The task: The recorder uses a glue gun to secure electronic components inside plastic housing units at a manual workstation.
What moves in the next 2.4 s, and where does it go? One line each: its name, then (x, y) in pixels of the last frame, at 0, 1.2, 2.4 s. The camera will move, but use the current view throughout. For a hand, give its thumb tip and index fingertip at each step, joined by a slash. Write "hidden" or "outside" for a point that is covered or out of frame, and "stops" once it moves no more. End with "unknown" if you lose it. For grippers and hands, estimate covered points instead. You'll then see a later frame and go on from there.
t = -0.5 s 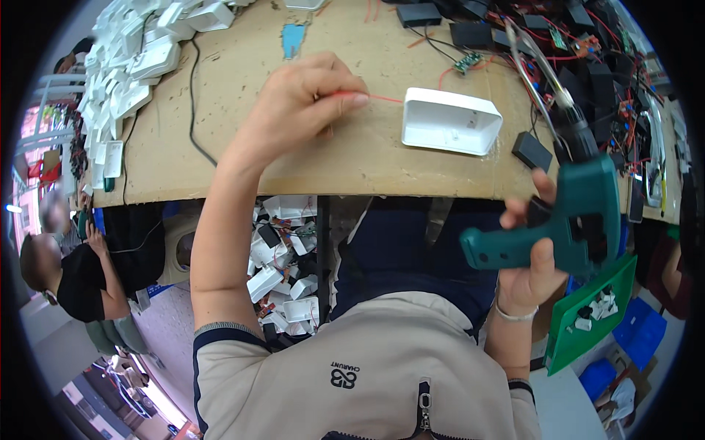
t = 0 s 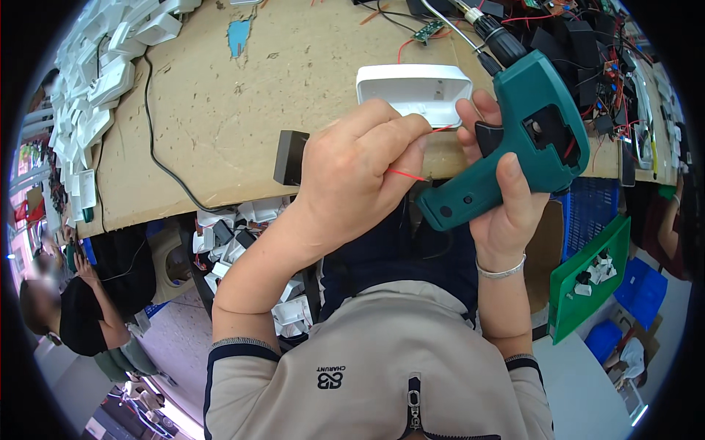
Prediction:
green soldering gun: (529, 137) (528, 274) (520, 247)
thin red wire: (424, 148) (434, 117) (439, 108)
left hand: (414, 142)/(424, 133) (420, 122)/(422, 117) (420, 116)/(420, 106)
right hand: (513, 152)/(515, 93) (473, 312)/(503, 255) (468, 287)/(502, 233)

